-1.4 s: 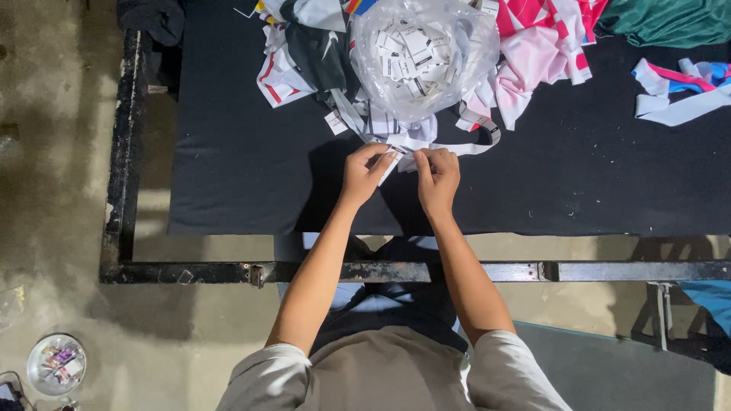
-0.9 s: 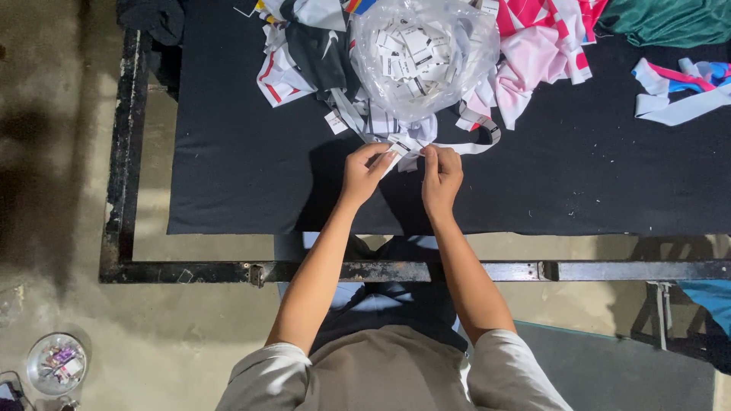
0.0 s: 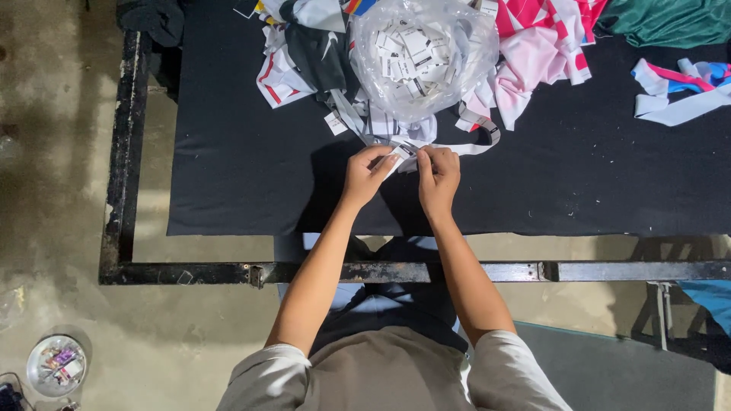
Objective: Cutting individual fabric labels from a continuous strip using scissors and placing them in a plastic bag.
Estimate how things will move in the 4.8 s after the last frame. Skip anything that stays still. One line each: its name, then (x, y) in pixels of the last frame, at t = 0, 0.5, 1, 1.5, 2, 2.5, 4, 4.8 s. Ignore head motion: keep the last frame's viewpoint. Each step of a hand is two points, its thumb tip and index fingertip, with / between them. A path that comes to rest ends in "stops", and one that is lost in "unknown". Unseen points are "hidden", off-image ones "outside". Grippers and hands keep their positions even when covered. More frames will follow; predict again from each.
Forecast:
small dark thread snips: (416, 152) (416, 153) (432, 156) (450, 91) (414, 33) (432, 150) (440, 164) (399, 186)
long white label strip: (459, 148) (459, 148) (459, 148) (459, 148) (459, 148) (406, 145) (371, 176) (382, 184)
short white printed label piece: (400, 155) (401, 155) (406, 148) (419, 101) hidden hidden hidden hidden
left hand: (399, 157)/(394, 150) (400, 157)/(395, 150) (399, 158)/(395, 152) (397, 158)/(398, 152) (396, 156)/(397, 152) (389, 152)/(389, 136) (313, 143)/(310, 125) (390, 152)/(394, 138)
right hand: (420, 148)/(416, 152) (421, 148)/(416, 153) (421, 150)/(418, 146) (437, 89)/(437, 93) (411, 50)/(423, 29) (422, 151)/(429, 122) (412, 163)/(409, 158) (380, 191)/(375, 173)

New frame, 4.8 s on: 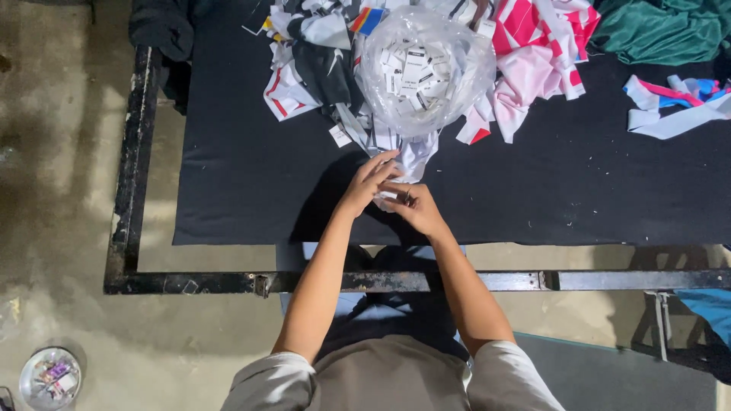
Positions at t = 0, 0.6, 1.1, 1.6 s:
small dark thread snips: (402, 196) (398, 200) (401, 189) (450, 172)
long white label strip: (386, 194) (387, 183) (386, 190) (401, 173)
left hand: (394, 164)/(398, 150) (386, 164)/(380, 138) (387, 171)/(387, 143) (392, 173)/(392, 148)
right hand: (383, 201)/(379, 184) (377, 202)/(375, 193) (387, 187)/(385, 162) (424, 172)/(424, 148)

